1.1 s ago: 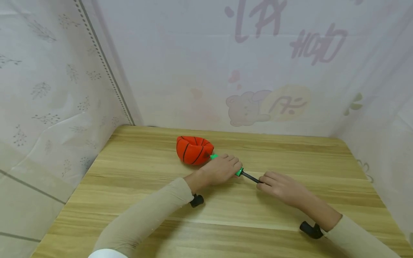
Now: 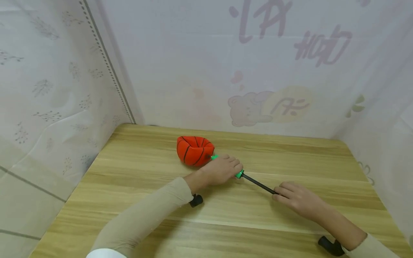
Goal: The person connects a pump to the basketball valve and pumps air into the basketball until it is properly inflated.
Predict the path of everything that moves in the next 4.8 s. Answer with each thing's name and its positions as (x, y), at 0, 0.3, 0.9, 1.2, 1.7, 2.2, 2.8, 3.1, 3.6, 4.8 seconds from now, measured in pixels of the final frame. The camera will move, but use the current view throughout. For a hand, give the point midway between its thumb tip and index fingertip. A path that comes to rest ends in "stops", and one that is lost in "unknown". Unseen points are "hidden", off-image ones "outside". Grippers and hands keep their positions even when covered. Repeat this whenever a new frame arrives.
right hand: (271, 199) (263, 194) (246, 180) (256, 187) (262, 191) (245, 180) (262, 191) (266, 194) (246, 180) (254, 185)

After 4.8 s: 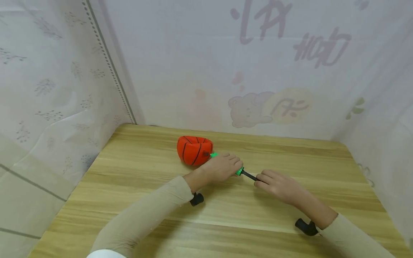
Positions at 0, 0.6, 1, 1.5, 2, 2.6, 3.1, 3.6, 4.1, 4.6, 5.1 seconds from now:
right hand: (253, 186) (251, 182) (270, 194) (253, 185) (248, 183) (267, 194) (244, 179) (257, 190) (261, 192) (243, 179) (263, 194)

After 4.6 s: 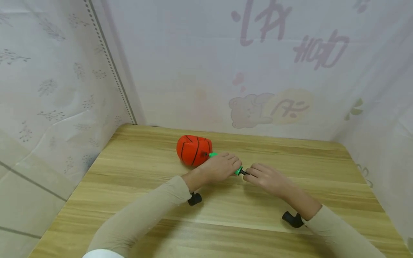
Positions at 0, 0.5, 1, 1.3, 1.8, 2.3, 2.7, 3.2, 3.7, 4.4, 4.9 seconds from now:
right hand: (243, 179) (264, 193) (252, 186) (242, 178) (257, 189) (262, 191) (244, 179) (252, 185) (265, 194) (242, 178) (264, 195)

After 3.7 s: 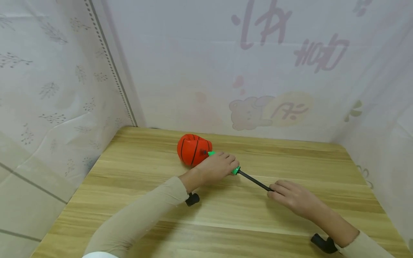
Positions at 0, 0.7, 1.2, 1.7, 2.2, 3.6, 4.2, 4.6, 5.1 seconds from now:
right hand: (266, 197) (242, 180) (264, 197) (246, 186) (248, 188) (254, 195) (253, 194) (240, 184) (260, 201)

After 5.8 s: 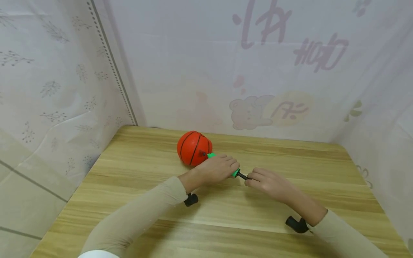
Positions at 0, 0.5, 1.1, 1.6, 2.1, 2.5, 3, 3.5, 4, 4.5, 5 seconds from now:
right hand: (244, 185) (248, 189) (262, 198) (239, 183) (255, 195) (262, 198) (241, 183) (260, 195) (256, 192) (240, 181) (265, 199)

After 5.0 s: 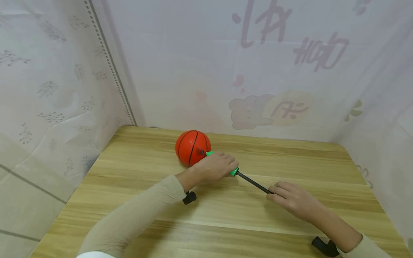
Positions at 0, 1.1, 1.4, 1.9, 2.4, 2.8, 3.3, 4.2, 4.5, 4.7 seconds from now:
right hand: (265, 199) (249, 189) (262, 196) (259, 193) (240, 181) (250, 189) (263, 198) (247, 185) (261, 196) (264, 198)

